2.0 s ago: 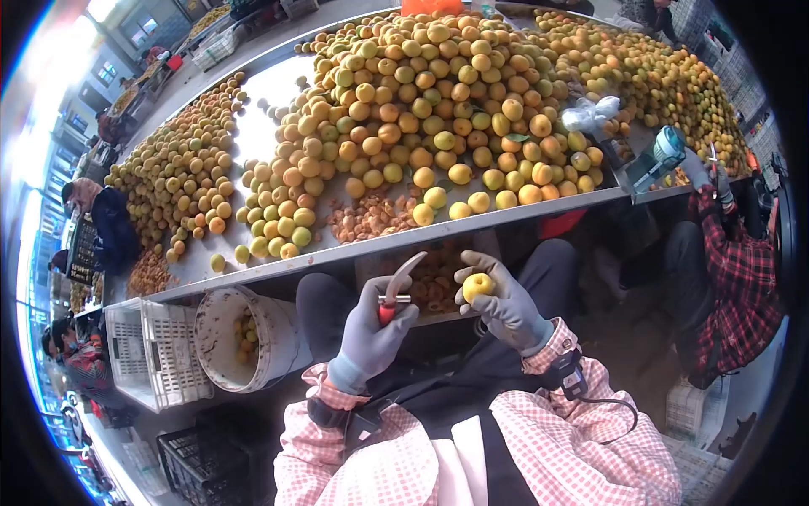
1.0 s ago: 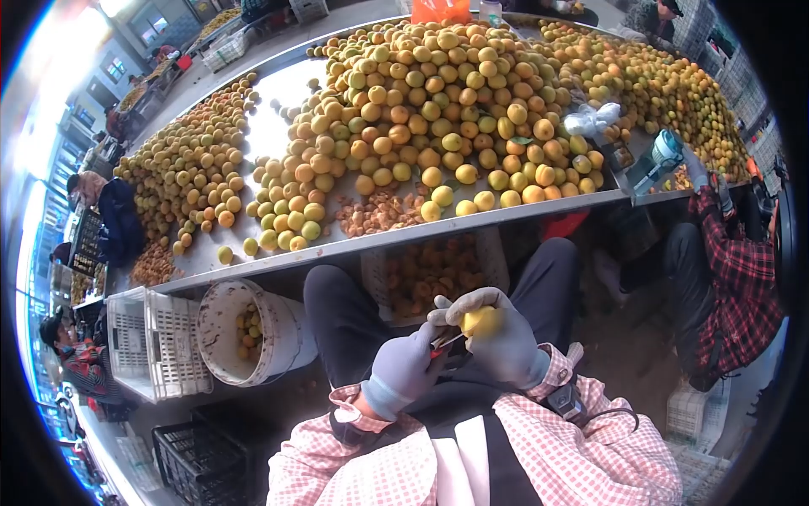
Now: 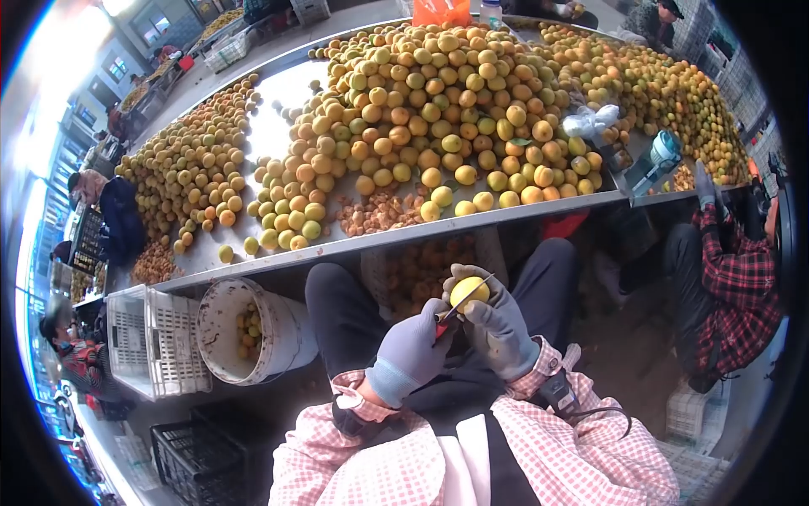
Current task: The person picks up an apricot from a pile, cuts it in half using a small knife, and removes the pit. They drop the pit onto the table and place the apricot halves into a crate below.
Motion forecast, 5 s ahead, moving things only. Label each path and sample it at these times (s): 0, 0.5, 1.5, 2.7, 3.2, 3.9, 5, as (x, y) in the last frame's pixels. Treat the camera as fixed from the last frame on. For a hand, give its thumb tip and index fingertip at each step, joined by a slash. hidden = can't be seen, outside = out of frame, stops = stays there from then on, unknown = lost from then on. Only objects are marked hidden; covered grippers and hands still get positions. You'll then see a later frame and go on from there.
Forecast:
small curved knife with red handle: (449, 315) (441, 310) (435, 299) (454, 317) (473, 345) (413, 277) (415, 280)
yellow apricot: (469, 295) (458, 295) (451, 277) (464, 325) (470, 342) (447, 291) (457, 295)
left hand: (453, 332)/(447, 310) (446, 325)/(437, 308) (445, 315)/(434, 304) (469, 344)/(468, 281) (473, 353)/(487, 291) (423, 267)/(449, 257) (429, 274)/(436, 253)
right hand: (466, 313)/(457, 269) (466, 307)/(453, 271) (461, 284)/(444, 264) (464, 301)/(448, 305) (458, 304)/(438, 308) (464, 251)/(453, 274) (443, 304)/(446, 280)

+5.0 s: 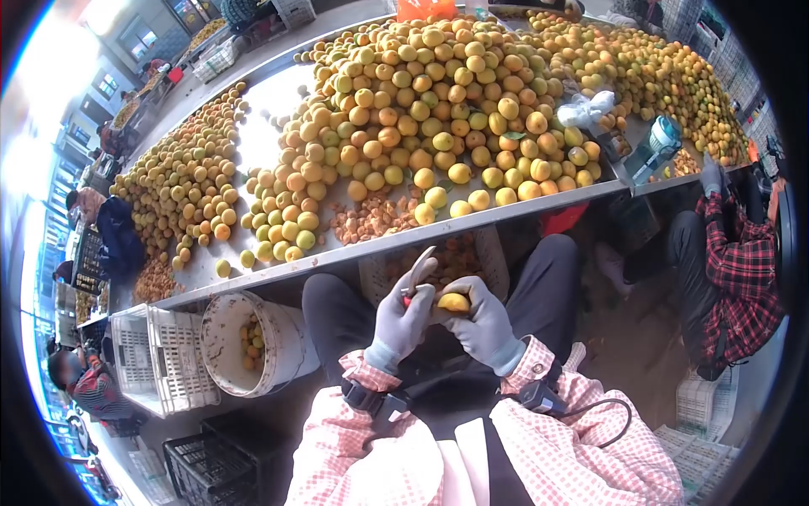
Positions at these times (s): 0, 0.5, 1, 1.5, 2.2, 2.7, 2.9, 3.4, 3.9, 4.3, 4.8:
small curved knife with red handle: (410, 291) (394, 293) (373, 293) (371, 313) (381, 323) (376, 332) (377, 323) (364, 304) (381, 332) (368, 353) (374, 345)
yellow apricot: (454, 304) (447, 368) (450, 356) (449, 364) (449, 363) (448, 368) (451, 360) (455, 351) (453, 360) stops
left hand: (423, 284)/(430, 261) (414, 297)/(441, 283) (403, 289)/(410, 263) (406, 315)/(421, 295) (409, 327)/(441, 312) (405, 333)/(439, 332) (405, 316)/(435, 312) (384, 291)/(415, 285) (414, 330)/(447, 324) (405, 364)/(439, 351) (412, 357)/(441, 344)
right hand: (440, 314)/(441, 288) (437, 346)/(418, 355) (433, 366)/(430, 350) (440, 373)/(428, 352) (438, 372)/(431, 348) (434, 383)/(431, 356) (436, 373)/(433, 345) (440, 357)/(438, 329) (440, 374)/(427, 348) (440, 383)/(427, 359) (432, 382)/(428, 353)

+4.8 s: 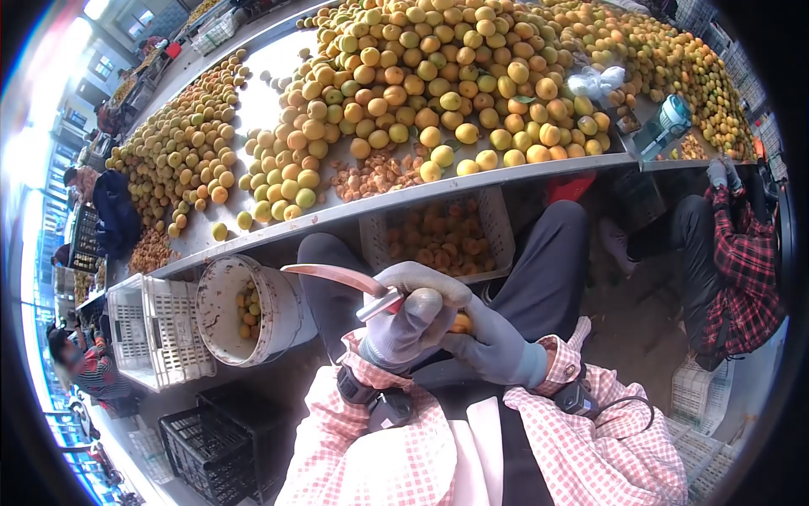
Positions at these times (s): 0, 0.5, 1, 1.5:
small curved knife with red handle: (380, 293) (390, 292) (348, 257) (453, 273)
yellow apricot: (459, 324) (456, 319) (466, 304) (475, 301)
left hand: (424, 305)/(454, 295) (436, 301)/(459, 298) (389, 256)/(412, 251) (477, 283)/(466, 261)
right hand: (440, 343)/(436, 311) (434, 338)/(426, 312) (468, 291)/(454, 286) (483, 260)/(473, 268)

